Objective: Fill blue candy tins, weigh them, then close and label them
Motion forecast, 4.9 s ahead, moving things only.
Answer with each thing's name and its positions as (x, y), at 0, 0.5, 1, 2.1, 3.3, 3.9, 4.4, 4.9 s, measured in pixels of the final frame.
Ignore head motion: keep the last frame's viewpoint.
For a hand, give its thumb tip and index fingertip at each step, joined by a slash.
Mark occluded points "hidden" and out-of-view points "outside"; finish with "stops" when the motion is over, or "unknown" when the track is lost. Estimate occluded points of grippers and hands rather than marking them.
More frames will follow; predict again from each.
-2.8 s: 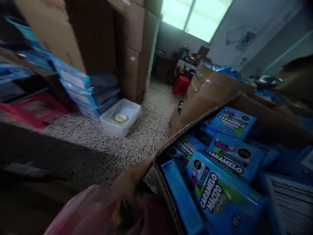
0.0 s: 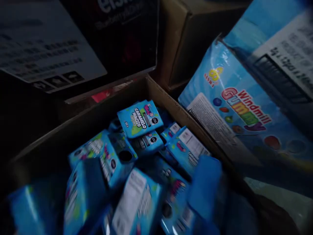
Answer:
cardboard box of blue candy tins: hidden (166, 177) (168, 188) hidden hidden hidden hidden hidden

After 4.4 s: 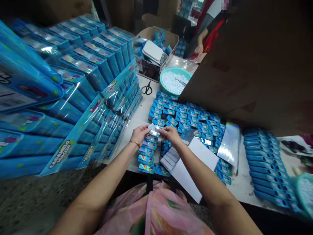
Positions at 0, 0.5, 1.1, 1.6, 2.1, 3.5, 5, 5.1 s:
mostly used white sticker sheet: (190, 164) (190, 164) (190, 164) (190, 164) (192, 162) (186, 154) stops
small holographic sticker: (155, 129) (154, 122) (155, 121) (158, 122) stops
left hand: (152, 129)/(151, 126) (150, 120)/(149, 120) (151, 119)/(150, 120) (150, 120)/(149, 118) (179, 143)/(177, 140) (150, 114)/(155, 115) (158, 121)/(160, 119) (174, 133)/(173, 129)
right hand: (160, 130)/(161, 132) (158, 122)/(159, 126) (159, 122)/(160, 124) (175, 125)/(173, 123) (185, 140)/(181, 134) (164, 110)/(164, 113) (177, 125)/(175, 122) (184, 132)/(183, 126)

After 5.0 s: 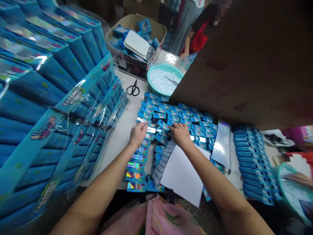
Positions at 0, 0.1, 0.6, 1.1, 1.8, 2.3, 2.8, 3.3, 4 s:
mostly used white sticker sheet: (181, 170) (184, 170) (190, 174) (188, 173) (185, 169) (185, 169) (185, 169) (185, 173) (188, 172)
small holographic sticker: hidden hidden hidden (181, 133) (143, 117) (141, 115) (141, 116) (146, 115) (146, 115)
left hand: (149, 129)/(150, 125) (167, 142)/(166, 137) (175, 145)/(173, 146) (170, 138)/(171, 136) (138, 114)/(137, 115) (137, 112)/(136, 113) unknown
right hand: (170, 132)/(168, 128) (178, 139)/(177, 132) (180, 147)/(174, 143) (187, 130)/(186, 132) (147, 115)/(147, 117) (147, 115)/(147, 117) (148, 119)/(145, 116) (185, 141)/(182, 134) (190, 143)/(188, 142)

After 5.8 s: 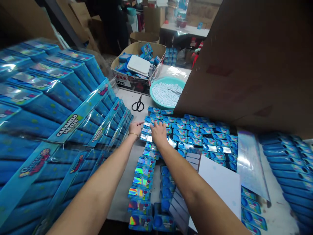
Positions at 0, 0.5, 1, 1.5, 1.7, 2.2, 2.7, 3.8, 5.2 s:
mostly used white sticker sheet: (210, 193) (211, 203) (221, 201) (222, 201) (219, 201) (220, 200) (223, 204) (213, 188) (213, 188)
small holographic sticker: hidden hidden hidden hidden hidden hidden hidden (190, 138) (148, 118)
left hand: (142, 123)/(142, 122) (196, 167)/(190, 158) (199, 158)/(199, 160) (201, 158)/(200, 158) (200, 157)/(200, 157) (205, 158)/(203, 154) (210, 157)/(208, 154) (182, 138)/(181, 134) unknown
right hand: (154, 127)/(152, 127) (201, 151)/(198, 144) (206, 154)/(199, 149) (206, 154)/(199, 150) (208, 154)/(202, 149) (212, 154)/(204, 151) (212, 152)/(206, 150) (200, 135)/(198, 136) (153, 120)/(153, 119)

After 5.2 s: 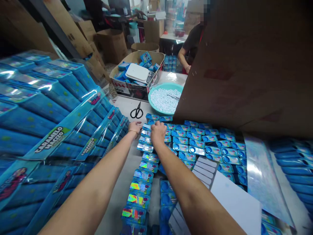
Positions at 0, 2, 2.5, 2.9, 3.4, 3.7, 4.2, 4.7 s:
full holographic sticker sheet: (264, 176) (264, 176) (264, 176) (264, 176) (250, 159) (259, 172) (221, 199) (224, 221)

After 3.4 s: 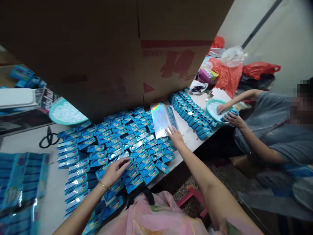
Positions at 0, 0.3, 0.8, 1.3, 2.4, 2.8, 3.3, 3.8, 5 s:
full holographic sticker sheet: (161, 120) (164, 124) (149, 153) (150, 162) (170, 142) (169, 134) (166, 134) (167, 134) (149, 154)
left hand: (130, 164)/(132, 160) (136, 143)/(141, 143) (129, 137)/(128, 134) (125, 138)/(122, 132) (146, 122)/(143, 118) (151, 120)/(148, 116) (150, 120)/(149, 123) (140, 125)/(139, 128) (108, 151)/(109, 146)
right hand: (173, 137)/(166, 130) (170, 136)/(165, 130) (156, 166)/(149, 156) (131, 134)/(130, 134) (150, 118)/(150, 119) (152, 112)/(151, 113) (160, 112)/(159, 108) (170, 107)/(172, 109) (115, 139)/(120, 139)

